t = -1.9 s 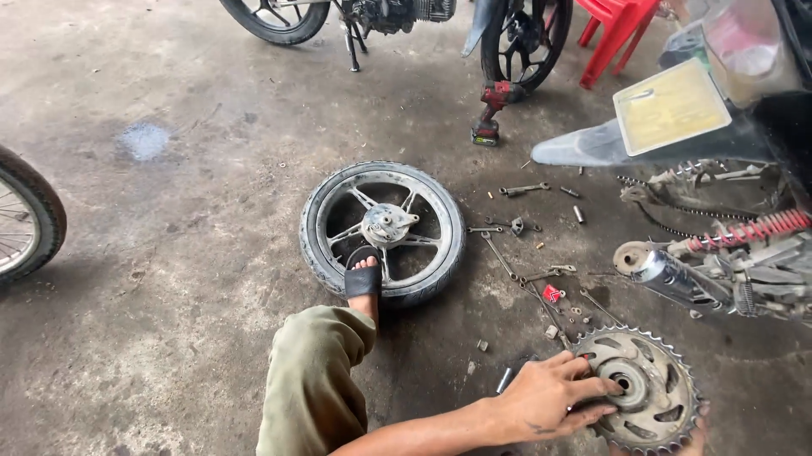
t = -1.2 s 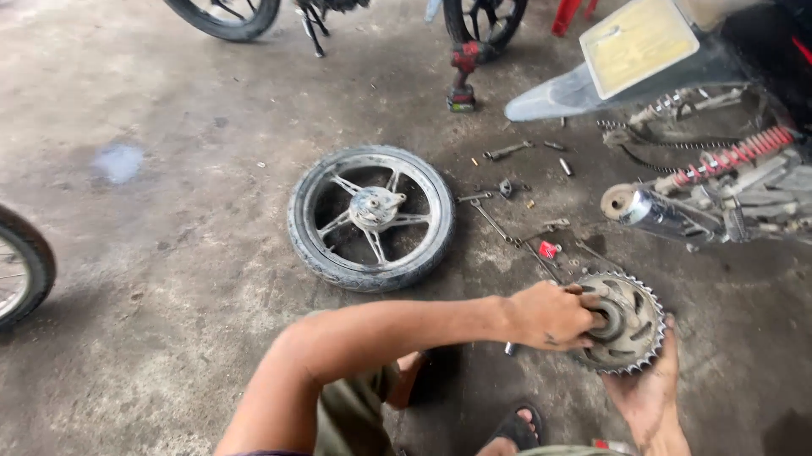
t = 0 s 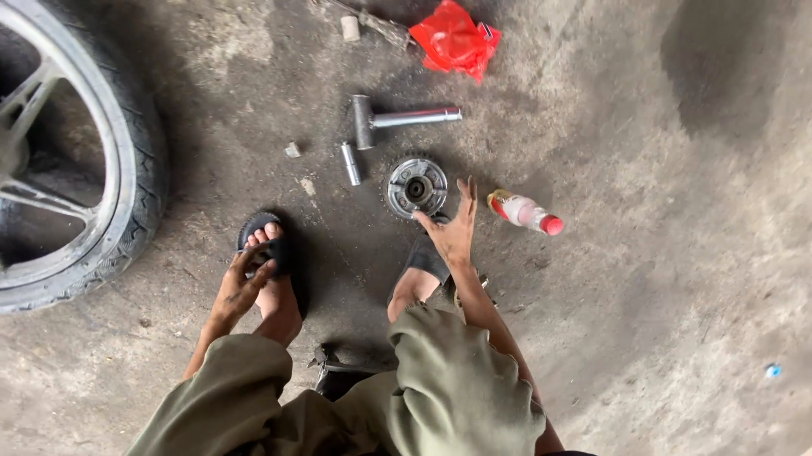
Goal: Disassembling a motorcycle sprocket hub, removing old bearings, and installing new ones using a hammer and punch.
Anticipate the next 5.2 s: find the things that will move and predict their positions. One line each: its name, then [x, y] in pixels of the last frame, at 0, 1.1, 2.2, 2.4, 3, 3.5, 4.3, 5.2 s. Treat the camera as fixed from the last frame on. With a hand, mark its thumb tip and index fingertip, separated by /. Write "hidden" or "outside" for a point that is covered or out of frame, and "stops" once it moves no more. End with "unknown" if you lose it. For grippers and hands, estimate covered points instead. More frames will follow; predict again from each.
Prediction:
toothed metal sprocket hub: [416, 189] [421, 192] [430, 151] [423, 151] [422, 153] [428, 149] [416, 157] [414, 146]
steel hammer with cylindrical head: [387, 120] [388, 127] [361, 261] [368, 211] [403, 190] [376, 251] [349, 254] [378, 200]
left hand: [276, 265]/[270, 247] [387, 138]/[414, 122] [344, 289]/[355, 266] [367, 258]/[358, 232] [377, 248]/[371, 210] [374, 271]/[372, 241] [351, 266]/[348, 250] [351, 256]/[353, 234]
right hand: [411, 211]/[457, 177] [395, 221]/[440, 179] [399, 192]/[459, 144] [392, 196]/[456, 142] [378, 213]/[456, 148] [385, 202]/[467, 146] [378, 198]/[442, 150] [374, 198]/[438, 145]

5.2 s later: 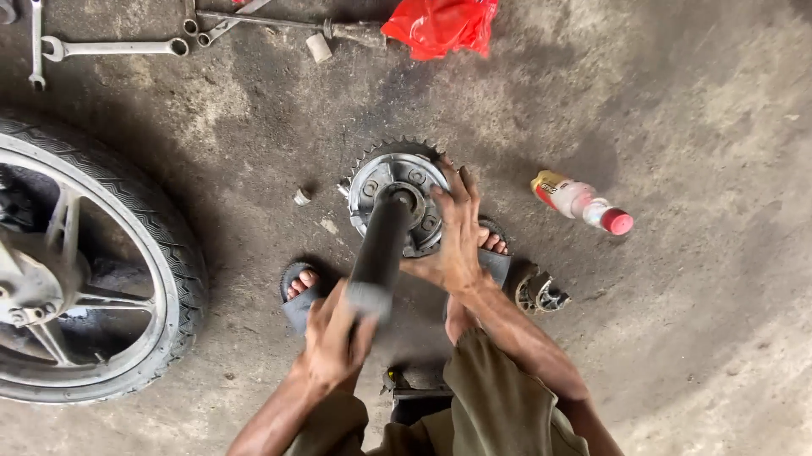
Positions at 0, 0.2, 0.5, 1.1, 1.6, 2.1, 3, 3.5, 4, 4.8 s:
toothed metal sprocket hub: [400, 199] [396, 204] [399, 204] [395, 210] [397, 212] [361, 249] [361, 254] [372, 247] [390, 241] [495, 147]
steel hammer with cylindrical head: [379, 260] [349, 385] [373, 295] [359, 369] [272, 372] [305, 388] [312, 341] [327, 363] [267, 419] [258, 235]
left hand: [370, 316]/[369, 291] [369, 341]/[376, 323] [383, 306]/[383, 282] [371, 350]/[360, 328] [349, 364]/[334, 349] [317, 317]/[315, 319] [332, 338]/[328, 351] [316, 420]/[320, 449] [248, 455]/outside [273, 257]/[251, 246]
right hand: [377, 254]/[426, 192] [374, 258]/[426, 198] [373, 273]/[403, 216] [380, 258]/[420, 198] [381, 257]/[429, 193] [361, 306]/[382, 236] [361, 309]/[379, 238] [363, 301]/[381, 240] [385, 291]/[409, 219] [406, 185]/[419, 158]

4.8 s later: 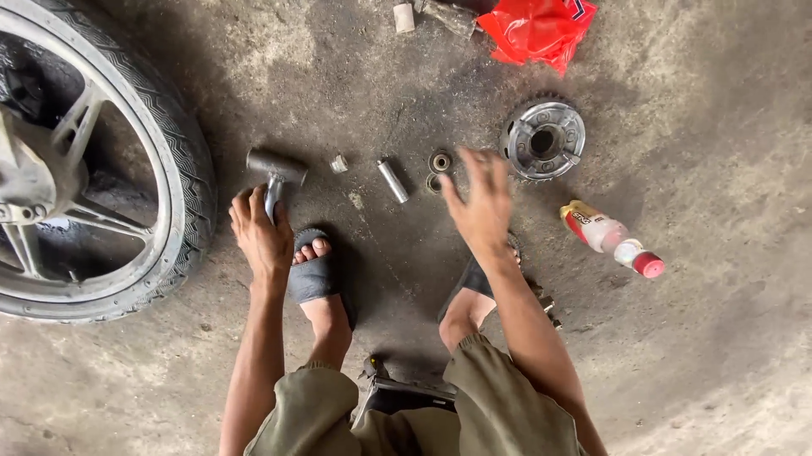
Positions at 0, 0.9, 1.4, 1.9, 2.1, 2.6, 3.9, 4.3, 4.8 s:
toothed metal sprocket hub: [543, 139] [543, 139] [543, 139] [543, 139] [543, 139] [543, 139] [424, 130] [424, 147] [427, 160]
steel hammer with cylindrical head: [274, 179] [271, 195] stops
round bearing with inner sleeve: [440, 161] [434, 269] [439, 264] [431, 243] [424, 241] [421, 236] [373, 208] [423, 159] [429, 162]
slim silver socket: [393, 180] [393, 180] [393, 180] [393, 180] [393, 180] [393, 180] [393, 180] [390, 198] [386, 219]
left hand: [283, 206]/[262, 188] [429, 304]/[418, 244] [422, 296]/[402, 243] [405, 274]/[407, 225] [400, 271]/[404, 230] [404, 269]/[400, 237] [370, 219]/[366, 197] [416, 162]/[419, 142] [391, 214]/[383, 205]
right hand: [447, 166]/[468, 142] [454, 270]/[452, 250] [465, 265]/[464, 239] [438, 255]/[437, 229] [434, 259]/[436, 226] [430, 255]/[427, 229] [405, 164]/[438, 101] [410, 203]/[463, 131] [424, 173]/[428, 149]

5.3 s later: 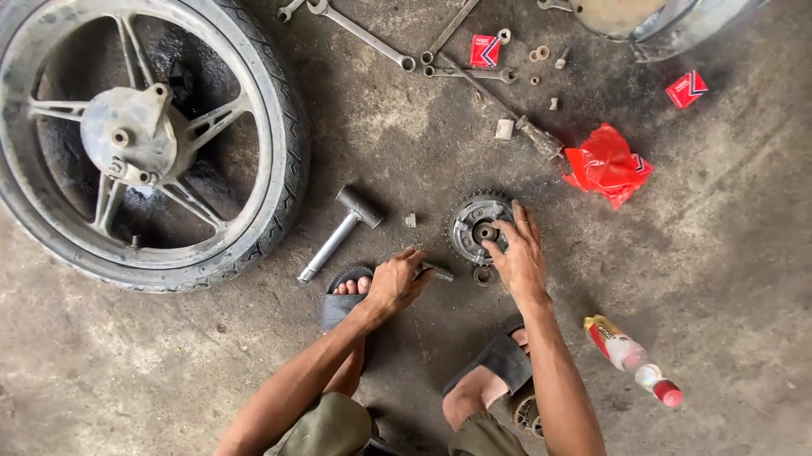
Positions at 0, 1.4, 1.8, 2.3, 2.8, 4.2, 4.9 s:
steel hammer with cylindrical head: [349, 222] [361, 213] [398, 241] [423, 257] [427, 265] [491, 276] [509, 253]
long screwdriver with worn handle: [523, 123] [577, 271] [541, 259] [538, 259] [540, 257] [536, 243] [486, 242]
left hand: [431, 275]/[429, 261] [366, 238]/[355, 221] [409, 269]/[398, 249] [428, 296]/[423, 259] [431, 302]/[425, 260] [476, 321]/[480, 273] [488, 301]/[492, 247]
right hand: [485, 243]/[495, 227] [560, 252]/[597, 252] [519, 241]/[548, 244] [515, 238]/[541, 246] [517, 237]/[542, 243] [503, 247]/[521, 236] [458, 268]/[467, 223]

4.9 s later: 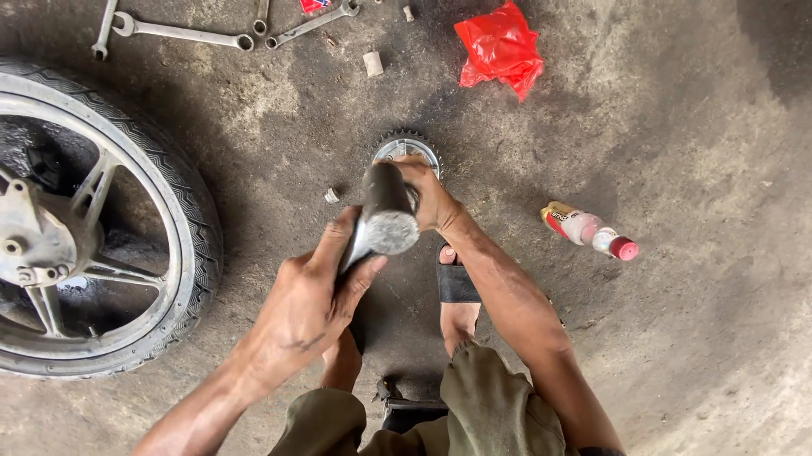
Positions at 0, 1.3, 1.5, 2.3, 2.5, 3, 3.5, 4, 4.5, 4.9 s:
steel hammer with cylindrical head: [383, 218] [385, 262] [392, 263] [330, 333] [372, 262] [275, 228] [281, 188] [306, 185] [330, 213] [333, 217]
long screwdriver with worn handle: [411, 198] [417, 197] [419, 197] [407, 203] [411, 205] [535, 146] [461, 206] [454, 155] stops
left hand: [375, 277]/[361, 219] [383, 316]/[367, 249] [384, 317]/[375, 251] [349, 345]/[352, 335] [355, 295]/[350, 273] [290, 255]/[270, 232] [292, 210]/[274, 190] [315, 217]/[292, 198] [331, 243]/[315, 219] [334, 244]/[320, 221]
right hand: [390, 236]/[377, 188] [389, 234]/[395, 199] [387, 226]/[400, 201] [378, 223]/[391, 202] [379, 223]/[385, 199] [487, 138]/[495, 145] [426, 151]/[429, 134] [335, 169]/[338, 158] outside outside

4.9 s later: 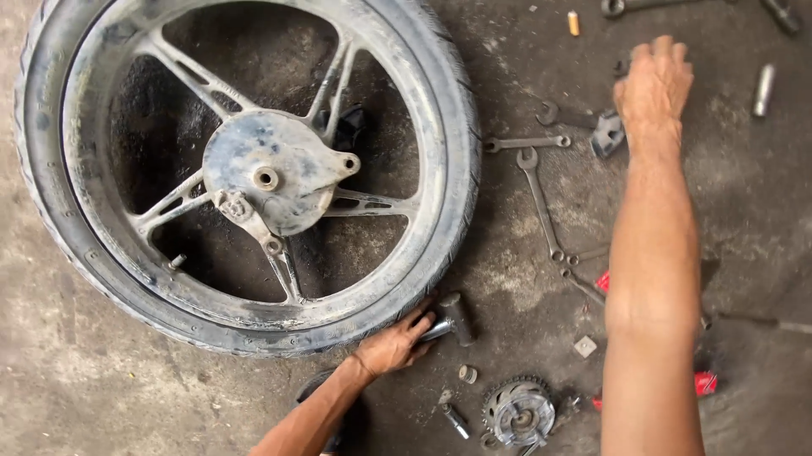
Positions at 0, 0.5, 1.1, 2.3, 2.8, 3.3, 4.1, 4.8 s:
steel hammer with cylindrical head: [447, 324] [460, 268] [494, 343] [533, 434] [545, 396] [530, 399] [573, 436] [550, 406]
dark steel socket: [623, 68] [566, 393] [548, 375] hidden [539, 372] [548, 378] stops
left hand: [425, 343]/[430, 314] [444, 291]/[444, 272] [491, 365]/[479, 341] [535, 443]/[524, 404] [542, 434]/[531, 392] [510, 438]/[517, 396] outside/[562, 422] [534, 436]/[538, 395]
right hand: [629, 78]/[639, 60] [549, 399]/[563, 379] [539, 376]/[557, 369] [538, 376]/[559, 375] [530, 370]/[548, 369] [536, 372]/[556, 371] [531, 372]/[552, 371] [529, 377]/[549, 375]

